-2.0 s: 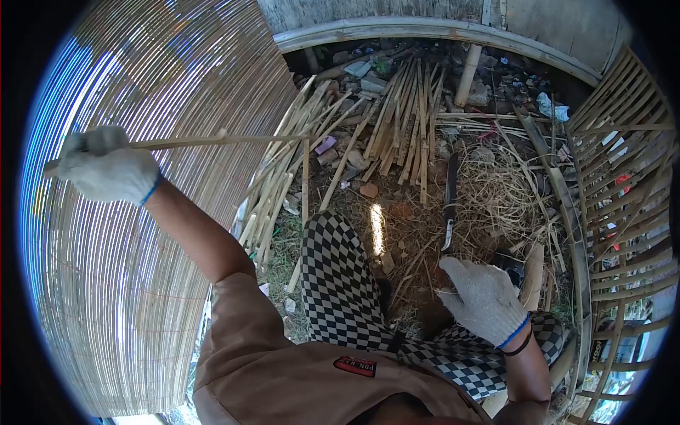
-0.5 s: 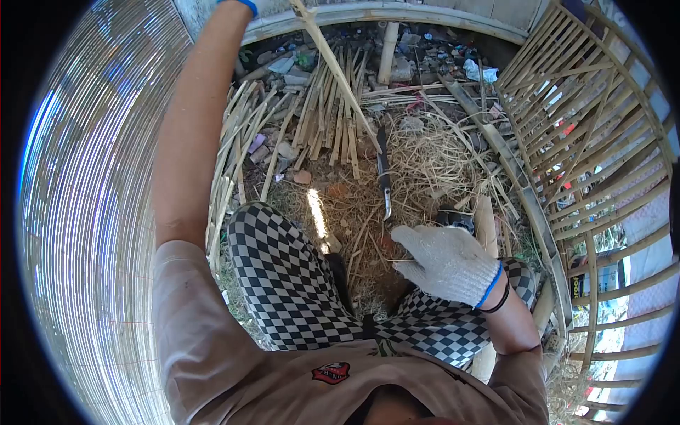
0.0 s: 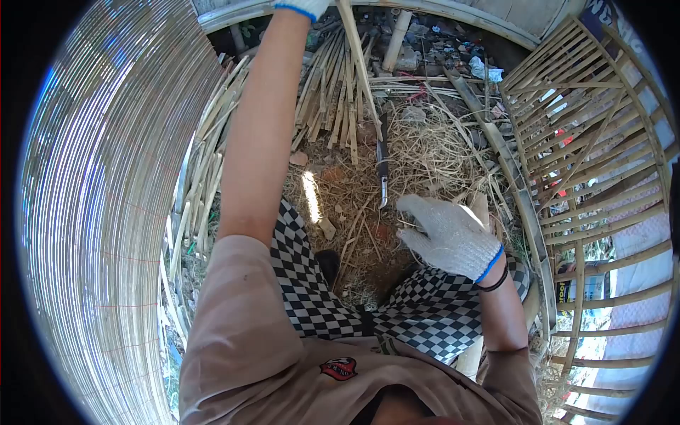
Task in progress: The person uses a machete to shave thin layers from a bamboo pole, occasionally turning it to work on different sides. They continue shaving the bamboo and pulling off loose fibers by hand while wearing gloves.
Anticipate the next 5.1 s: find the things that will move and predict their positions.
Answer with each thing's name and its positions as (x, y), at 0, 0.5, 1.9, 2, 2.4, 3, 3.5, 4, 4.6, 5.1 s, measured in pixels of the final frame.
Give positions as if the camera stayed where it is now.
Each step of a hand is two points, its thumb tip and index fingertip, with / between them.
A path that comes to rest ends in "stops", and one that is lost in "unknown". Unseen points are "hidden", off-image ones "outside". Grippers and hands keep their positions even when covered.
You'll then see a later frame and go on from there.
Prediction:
long bamboo strip: hidden (277, 41) (284, 6) (280, 3) outside outside outside outside (300, 44) (284, 46)
machete with dark blade: (382, 159) (382, 159) (372, 58) (362, 57) (335, 54) (329, 54) (324, 61) (330, 72) (318, 72) (345, 97)

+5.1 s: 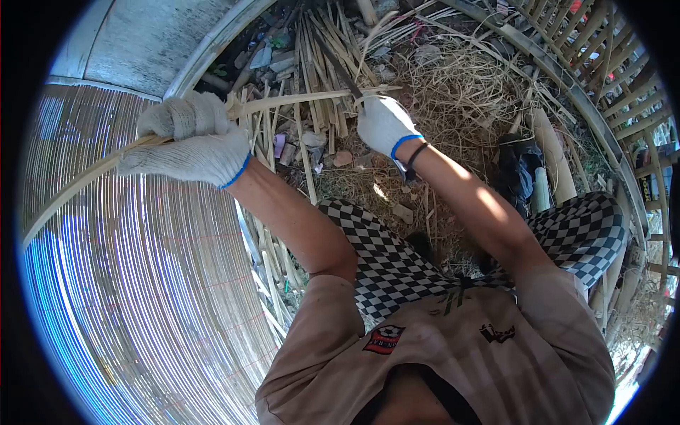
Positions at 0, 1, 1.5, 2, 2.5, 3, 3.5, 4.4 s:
long bamboo strip: (239, 108) (223, 118) (226, 116) (225, 120) (238, 31) outside outside (252, 4)
machete with dark blade: (351, 85) (324, 101) (329, 98) (384, 88) (385, 74) (390, 73) (400, 80) (383, 70)
left hand: (120, 182)/(176, 142) (128, 180)/(170, 152) (129, 179)/(171, 150) (129, 183)/(170, 153) (118, 44)/(171, 31) unknown
right hand: (359, 118)/(364, 110) (358, 120)/(360, 111) (369, 118)/(369, 108) (397, 109)/(397, 104) (399, 96)/(402, 96) (399, 91)/(402, 89) (400, 97)/(402, 92) (399, 92)/(398, 90)

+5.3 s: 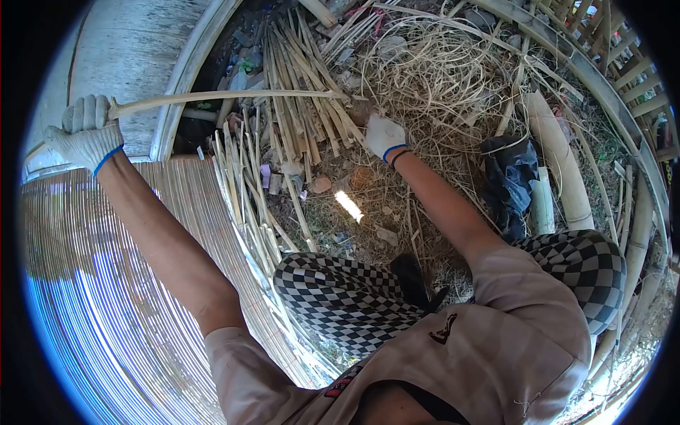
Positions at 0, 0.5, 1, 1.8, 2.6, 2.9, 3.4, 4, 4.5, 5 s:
long bamboo strip: (143, 104) (124, 129) (86, 139) (96, 82) (114, 79) (114, 86) (121, 109) (125, 131) (129, 140) (130, 137)
machete with dark blade: (367, 106) (342, 91) (143, 75) (154, 44) (174, 61) (222, 61) (183, 96) (263, 89) (261, 95) (238, 106)
right hand: (375, 128)/(377, 128) (354, 117)/(360, 120) (168, 102)/(186, 82) (178, 77)/(195, 56) (223, 100)/(229, 83) (252, 102)/(258, 86) (225, 124)/(230, 106) (282, 124)/(286, 116) (282, 127)/(282, 109) (281, 136)/(284, 120)

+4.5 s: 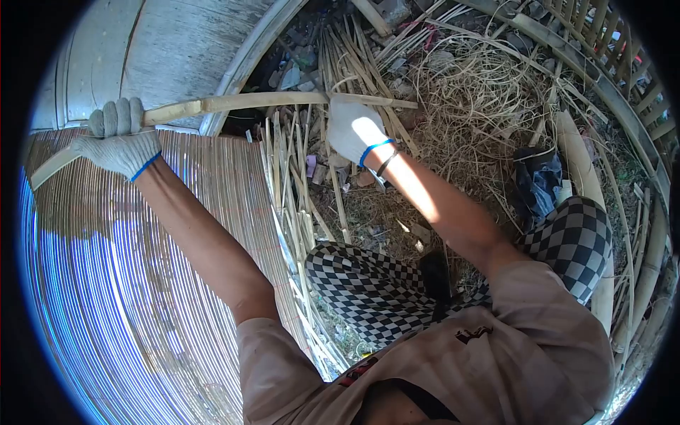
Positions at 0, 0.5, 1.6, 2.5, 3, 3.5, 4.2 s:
long bamboo strip: (204, 105) (205, 103) (208, 88) (203, 85) (204, 78) (210, 73) (208, 95)
machete with dark blade: (323, 89) (303, 95) (386, 103) (331, 96) (344, 93) (372, 93) (379, 96)
left hand: (71, 154)/(104, 140) (72, 150)/(104, 139) (83, 108)/(105, 81) (96, 96)/(113, 82) (89, 90)/(112, 71) (101, 81)/(112, 57) (91, 105)/(109, 114)
right hand: (338, 118)/(339, 103) (337, 125)/(341, 113) (391, 122)/(393, 116) (354, 118)/(357, 112) (370, 116)/(372, 109) (385, 113)/(390, 110) (387, 116)/(390, 110)

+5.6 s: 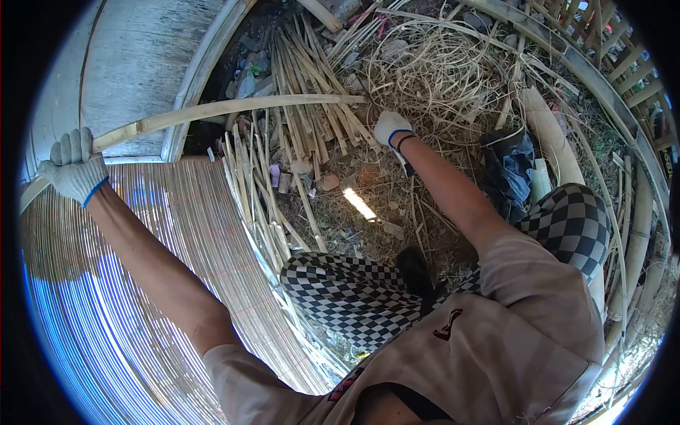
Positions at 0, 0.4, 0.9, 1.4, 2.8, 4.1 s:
long bamboo strip: (154, 122) (153, 120) (126, 122) (121, 121) (153, 88) (157, 90)
machete with dark blade: (376, 108) (371, 108) (358, 96) (144, 71) (174, 56) (243, 53)
right hand: (380, 127)/(383, 128) (382, 130)/(386, 129) (364, 116)/(370, 116) (153, 87)/(170, 84) (205, 81)/(216, 76) (252, 73)/(260, 61)

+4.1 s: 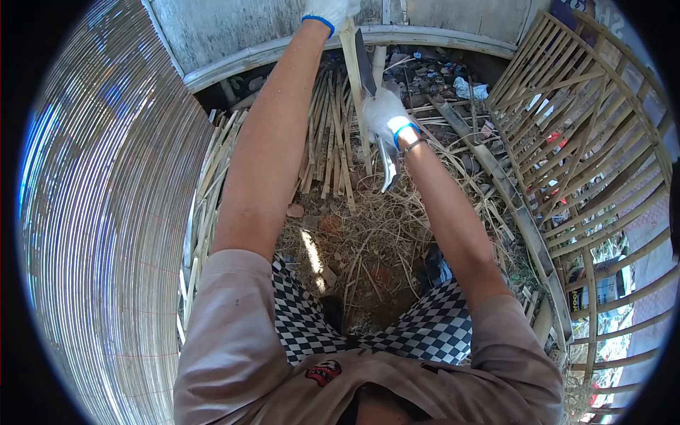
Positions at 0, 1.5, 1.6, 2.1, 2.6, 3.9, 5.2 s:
long bamboo strip: (350, 51) (344, 62) (339, 63) (321, 42) (304, 43) (333, 38) (355, 50)
machete with dark blade: (369, 83) (368, 141) (363, 122) (361, 134) (360, 143) (380, 190) (379, 56)
right hand: (363, 98)/(368, 96) (364, 157)/(369, 157) (360, 140)/(365, 140) (358, 154)/(365, 152) (355, 166)/(361, 160) (374, 206)/(374, 207) (362, 83)/(371, 78)

